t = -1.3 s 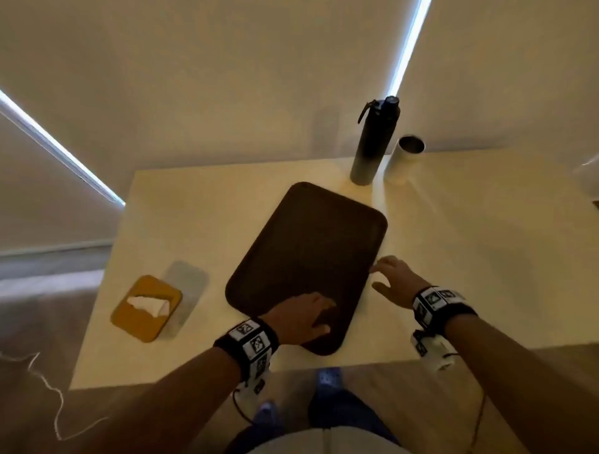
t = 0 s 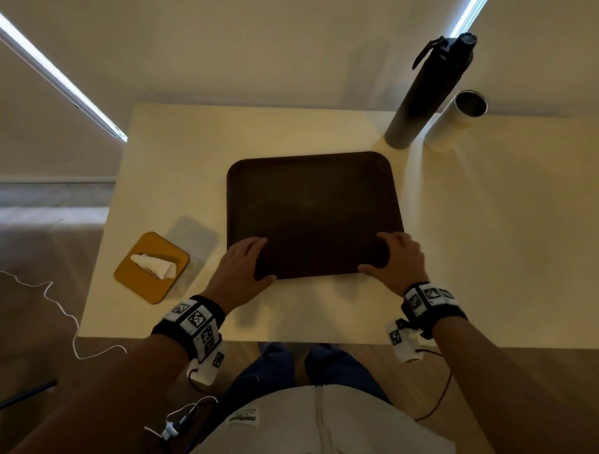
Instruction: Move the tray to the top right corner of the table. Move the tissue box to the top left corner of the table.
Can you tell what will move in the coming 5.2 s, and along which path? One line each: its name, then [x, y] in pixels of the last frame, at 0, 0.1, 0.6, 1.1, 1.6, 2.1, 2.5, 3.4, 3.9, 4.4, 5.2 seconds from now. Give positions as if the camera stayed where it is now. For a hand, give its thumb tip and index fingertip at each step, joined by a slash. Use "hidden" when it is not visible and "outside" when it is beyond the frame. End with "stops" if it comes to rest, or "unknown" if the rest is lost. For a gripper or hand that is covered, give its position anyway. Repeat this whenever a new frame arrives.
dark brown tray: [313, 212] [314, 212] [313, 212] [299, 177] [297, 167] stops
tissue box with orange wooden lid: [153, 267] [153, 267] [153, 267] [153, 267] [153, 267] [153, 267] [153, 267] [153, 267] [149, 266] [143, 184] [148, 109]
left hand: [275, 276]/[264, 239] [269, 275]/[241, 237] [265, 274]/[227, 238] [247, 232]/[216, 200] [244, 220]/[215, 187] [242, 221]/[214, 188] [241, 219]/[213, 185] [129, 305]/[112, 250] [131, 295]/[137, 241] [128, 214]/[130, 167] [140, 134]/[136, 101]
right hand: [360, 267]/[379, 237] [373, 267]/[405, 233] [369, 271]/[400, 238] [347, 235]/[382, 208] [342, 226]/[376, 199] [341, 224]/[374, 197] [341, 226]/[375, 196] [177, 296]/[182, 236] [155, 302]/[175, 238] [153, 217]/[166, 164] [157, 136]/[170, 95]

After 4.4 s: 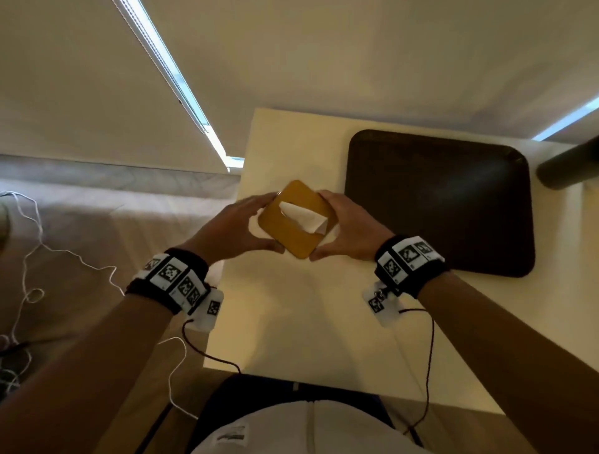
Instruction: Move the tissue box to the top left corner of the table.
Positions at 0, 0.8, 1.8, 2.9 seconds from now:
tissue box with orange wooden lid: [298, 219] [288, 124] [286, 120] [289, 126]
left hand: [281, 252]/[278, 195] [277, 152]/[268, 110] [271, 155]/[269, 109] [274, 167]/[258, 128]
right hand: [311, 260]/[318, 195] [298, 157]/[307, 107] [287, 156]/[313, 119] [304, 170]/[330, 134]

